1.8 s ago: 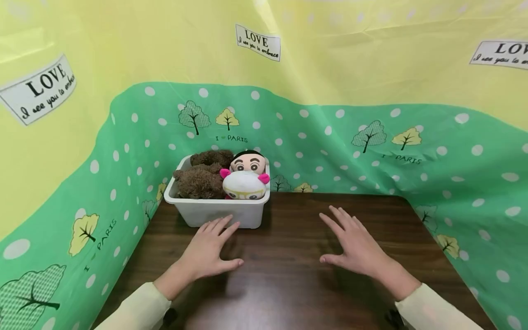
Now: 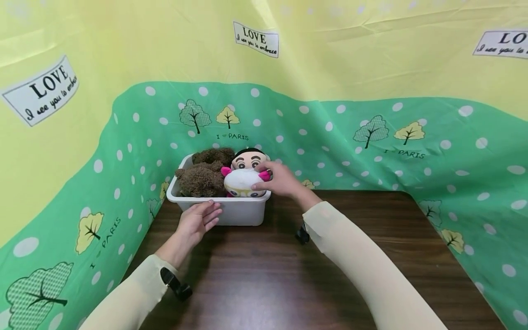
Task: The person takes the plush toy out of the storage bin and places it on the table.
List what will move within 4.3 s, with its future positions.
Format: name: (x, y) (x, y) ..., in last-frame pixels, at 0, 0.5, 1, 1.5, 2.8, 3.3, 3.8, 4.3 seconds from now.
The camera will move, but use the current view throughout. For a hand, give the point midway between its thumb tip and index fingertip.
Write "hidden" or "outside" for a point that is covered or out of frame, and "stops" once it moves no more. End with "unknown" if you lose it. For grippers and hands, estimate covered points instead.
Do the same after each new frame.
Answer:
pink and white panda plush with glasses: (245, 184) (245, 185) (247, 177) (250, 162) (300, 180) (302, 181) (300, 178) (302, 172)
right hand: (261, 179) (261, 179) (264, 166) (273, 143) (320, 166) (322, 168) (321, 164) (322, 160)

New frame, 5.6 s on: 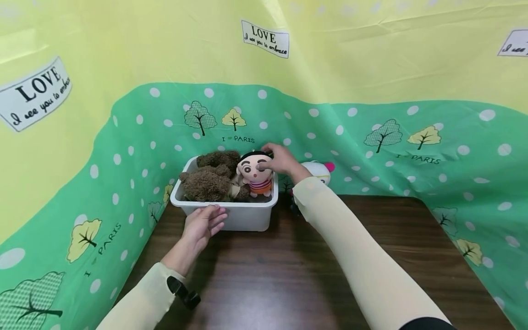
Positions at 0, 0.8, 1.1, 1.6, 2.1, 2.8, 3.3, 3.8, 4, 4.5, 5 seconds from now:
Shin-chan boy plush doll: (257, 174) (257, 175) (257, 174) (266, 153) (314, 151) (376, 187) (375, 195) (370, 195) stops
right hand: (267, 157) (267, 159) (268, 158) (282, 137) (333, 134) (394, 168) (392, 178) (388, 178) (389, 177) (390, 178) (384, 173)

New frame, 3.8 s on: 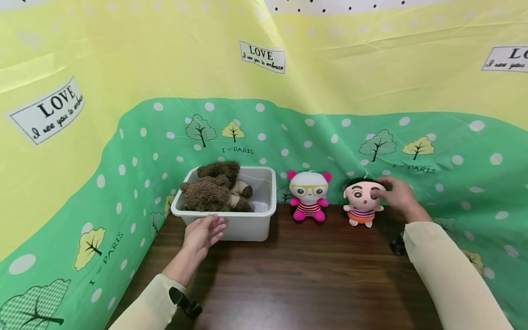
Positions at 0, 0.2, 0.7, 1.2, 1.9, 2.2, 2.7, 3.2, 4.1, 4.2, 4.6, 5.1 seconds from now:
Shin-chan boy plush doll: (364, 202) (362, 201) (362, 203) (350, 202) stops
right hand: (383, 186) (384, 185) (385, 186) (379, 181) (326, 170) (294, 171) (253, 180) (232, 192) (225, 188) (225, 187) (225, 182) (227, 177)

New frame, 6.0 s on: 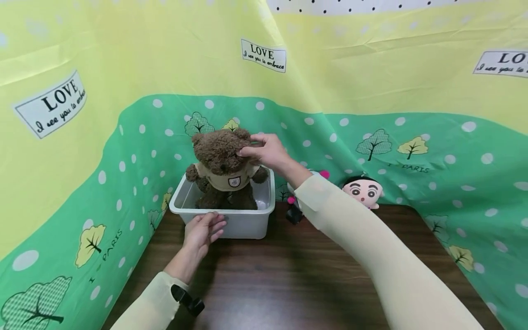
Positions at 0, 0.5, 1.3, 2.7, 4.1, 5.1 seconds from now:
brown teddy bear in beige shirt: (226, 171) (260, 153) (321, 190) (311, 230) (307, 222) (292, 220)
right hand: (252, 143) (296, 124) (362, 158) (342, 219) (338, 200) (299, 167)

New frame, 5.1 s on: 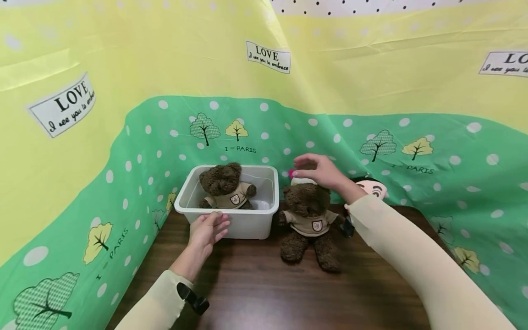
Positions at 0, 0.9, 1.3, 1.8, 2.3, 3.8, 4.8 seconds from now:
brown teddy bear in beige shirt: (227, 190) (227, 190) (225, 189) (225, 189) (223, 191) (227, 187) (246, 161)
right hand: (302, 168) (238, 158) (233, 163) (232, 169) (230, 176) (233, 169) (263, 135)

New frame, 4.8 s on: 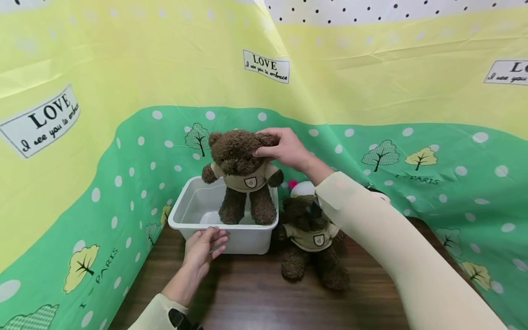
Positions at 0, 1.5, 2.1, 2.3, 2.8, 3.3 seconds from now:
brown teddy bear in beige shirt: (243, 174) (383, 213) (392, 247) (389, 251) (379, 254) (381, 251)
right hand: (262, 146) (421, 185) (430, 220) (423, 226) (413, 229) (413, 221)

